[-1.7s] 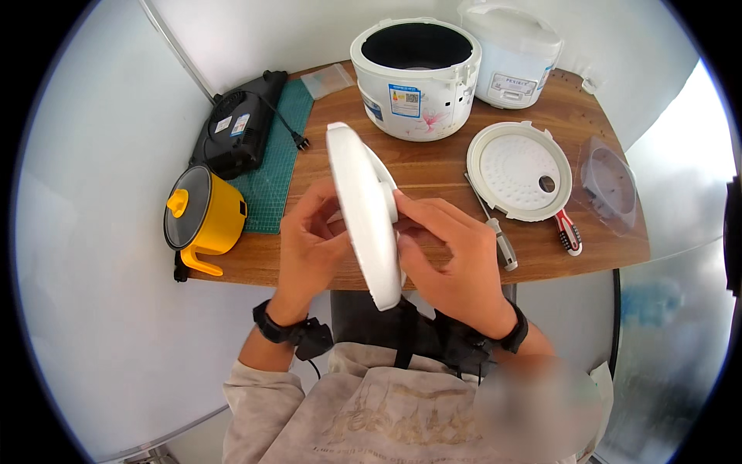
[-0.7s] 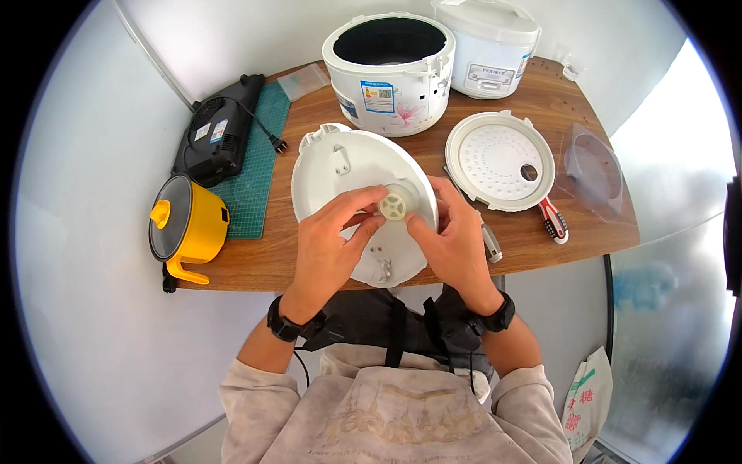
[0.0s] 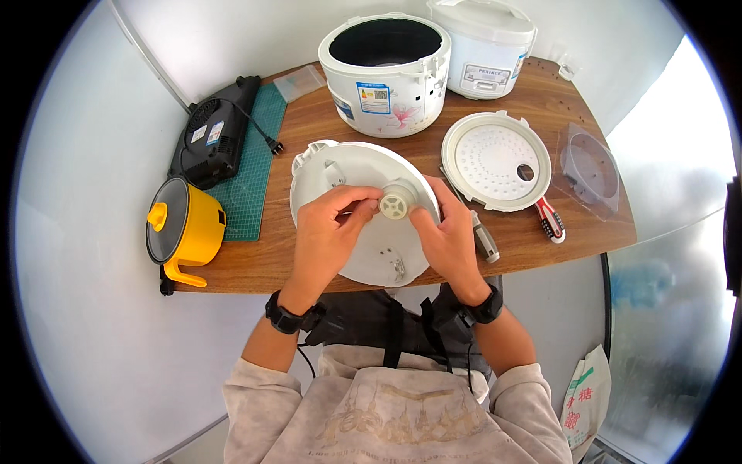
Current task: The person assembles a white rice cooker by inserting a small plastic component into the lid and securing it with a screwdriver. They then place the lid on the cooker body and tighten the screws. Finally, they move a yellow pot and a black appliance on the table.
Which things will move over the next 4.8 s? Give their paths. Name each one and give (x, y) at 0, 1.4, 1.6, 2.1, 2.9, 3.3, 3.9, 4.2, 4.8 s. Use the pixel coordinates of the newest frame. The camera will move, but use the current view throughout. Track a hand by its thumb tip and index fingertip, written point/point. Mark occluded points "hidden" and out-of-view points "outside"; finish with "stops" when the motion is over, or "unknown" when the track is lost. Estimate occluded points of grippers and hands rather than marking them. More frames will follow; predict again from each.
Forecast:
white rice cooker lid: (364, 213) (363, 232) (363, 233) (375, 213) (364, 226) (364, 230) (364, 233) (362, 236) (361, 239)
left hand: (373, 205)/(377, 193) (385, 209)/(384, 199) (385, 204)/(384, 194) (361, 202)/(362, 177) (255, 232)/(300, 197) unknown
right hand: (410, 206)/(411, 179) (405, 203)/(409, 197) (405, 199)/(409, 193) (425, 182)/(415, 181) (419, 213)/(416, 177) (418, 219)/(410, 189) (418, 229)/(408, 184) (416, 231)/(407, 186) (425, 219)/(410, 191)

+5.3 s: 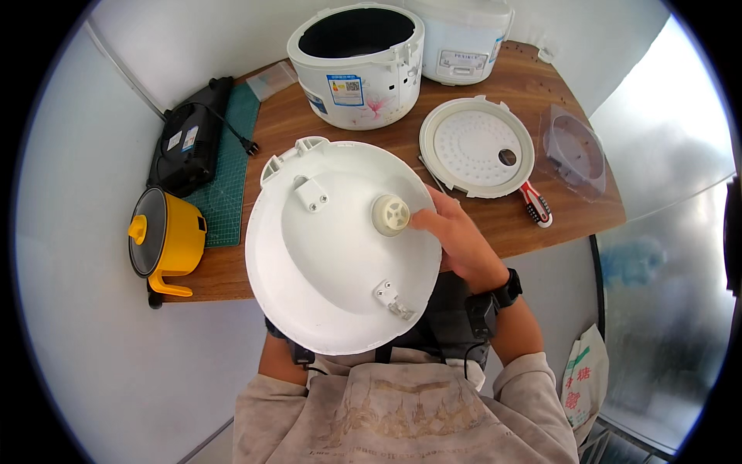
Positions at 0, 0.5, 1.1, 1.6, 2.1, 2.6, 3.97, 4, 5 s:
white rice cooker lid: (343, 246) (340, 270) (340, 285) (333, 297) (333, 301) (334, 303) (330, 264) (332, 262) hidden
right hand: (405, 217)/(391, 187) (397, 256)/(393, 230) (392, 267)/(383, 240) (398, 251)/(394, 199) (403, 266)/(400, 218) (397, 273)/(400, 231) (394, 246)/(387, 208) (393, 246)/(386, 208) (392, 218)/(394, 183)

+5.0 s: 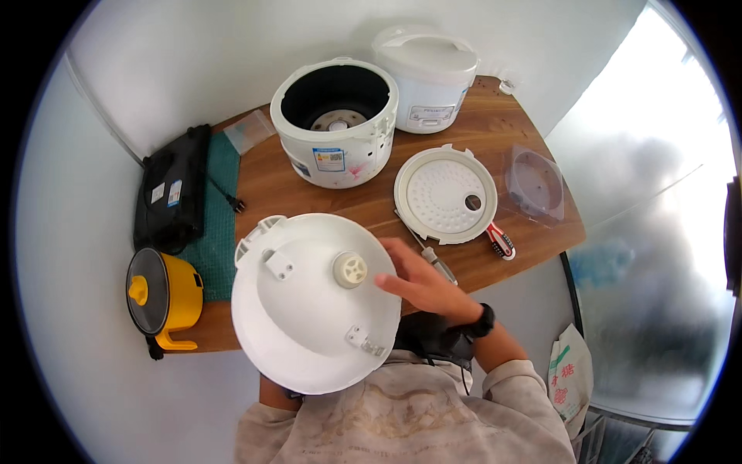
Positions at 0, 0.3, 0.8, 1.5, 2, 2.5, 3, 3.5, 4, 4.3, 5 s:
white rice cooker lid: hidden hidden hidden hidden hidden (278, 302) (342, 284) (346, 285) (342, 287) (341, 284) (353, 277)
round dimpled inner lid plate: (445, 195) (445, 195) (444, 193) (341, 265) (333, 276) (340, 277) (341, 284) (343, 287) (342, 287) (343, 285) (355, 278)
right hand: (378, 273)/(375, 240) (484, 195)/(496, 183) (493, 191)/(496, 182) (407, 231)/(400, 207) (393, 243)/(380, 223) (392, 232)/(394, 223) (394, 231)/(395, 228) (394, 232)/(395, 229) (390, 236)/(397, 228) (386, 236)/(391, 227) (397, 233)/(396, 232)

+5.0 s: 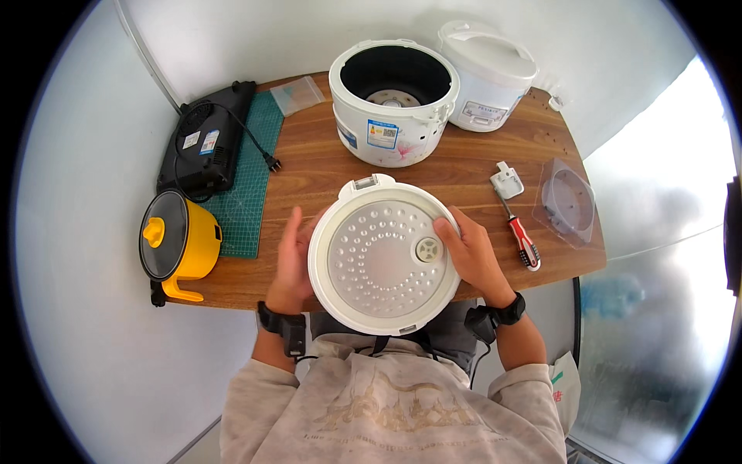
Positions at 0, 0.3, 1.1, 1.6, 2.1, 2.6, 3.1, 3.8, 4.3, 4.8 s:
white rice cooker lid: (384, 256) (380, 251) (381, 252) (392, 261) (365, 231) (370, 229) (372, 220) (372, 222) (438, 225) (449, 241)
round dimpled inner lid plate: (385, 258) (381, 253) (381, 254) (392, 263) (365, 231) (370, 229) (372, 220) (350, 221) (418, 221) (431, 252)
left hand: (304, 212)/(342, 207) (332, 200)/(351, 190) (347, 209)/(343, 190) (363, 215)/(364, 195) (288, 192)/(301, 183) (295, 201)/(310, 194) (341, 281)/(321, 228) (326, 271)/(337, 230) (372, 260)/(383, 215) (380, 223)/(384, 189)
right hand: (436, 221)/(435, 220) (436, 224)/(435, 217) (433, 230)/(432, 213) (412, 203)/(409, 191) (428, 243)/(425, 225) (431, 232)/(419, 230) (434, 236)/(423, 225) (426, 221)/(394, 218) (445, 232)/(423, 213) (455, 273)/(452, 211)

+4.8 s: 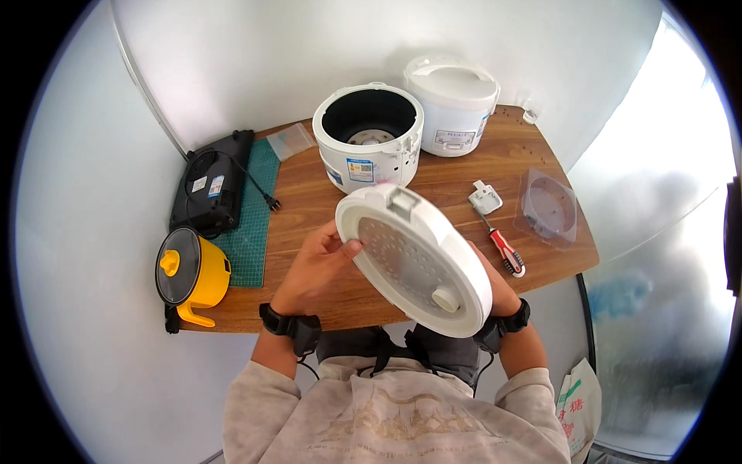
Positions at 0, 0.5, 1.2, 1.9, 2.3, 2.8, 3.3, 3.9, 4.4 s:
white rice cooker lid: (422, 253) (385, 274) (391, 152) (369, 105) (365, 107) (372, 82) (393, 76) (364, 94) (364, 109)
left hand: (363, 245)/(365, 216) (367, 292)/(391, 280) (337, 160)/(356, 136) (323, 115)/(334, 94) (323, 123)/(331, 97) (325, 98)/(347, 72) (350, 100)/(379, 81) (317, 112)/(331, 82) (313, 120)/(327, 95)
right hand: (428, 279)/(417, 225) (443, 266)/(425, 263) (429, 143)/(432, 128) (381, 92)/(395, 89) (378, 96)/(393, 88) (392, 93)/(415, 82) (403, 113)/(438, 98) (368, 101)/(396, 89) (363, 103)/(391, 98)

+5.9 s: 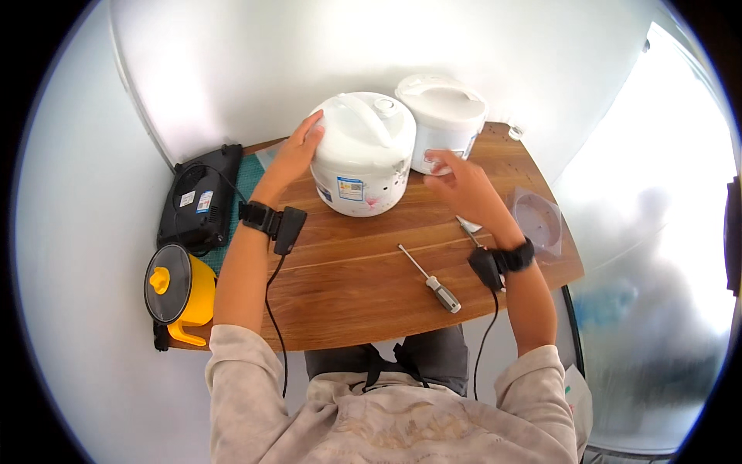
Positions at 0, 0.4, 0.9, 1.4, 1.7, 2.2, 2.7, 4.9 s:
small white plastic hinge cover: (468, 224) (468, 224) (468, 215) (464, 205) (454, 202) (418, 225) (420, 229) (419, 206)
left hand: (320, 128)/(319, 116) (314, 125)/(318, 116) (314, 126)/(318, 116) (316, 126)/(319, 114) (315, 127)/(318, 114) (317, 126)/(319, 114) (317, 127)/(321, 113) (359, 123)/(355, 112)
right hand: (429, 179)/(430, 159) (478, 223)/(485, 210) (465, 215)/(481, 214) (456, 218)/(473, 212) (451, 217)/(464, 208) (418, 240)/(427, 220) (433, 229)/(431, 217) (408, 227)/(422, 190)

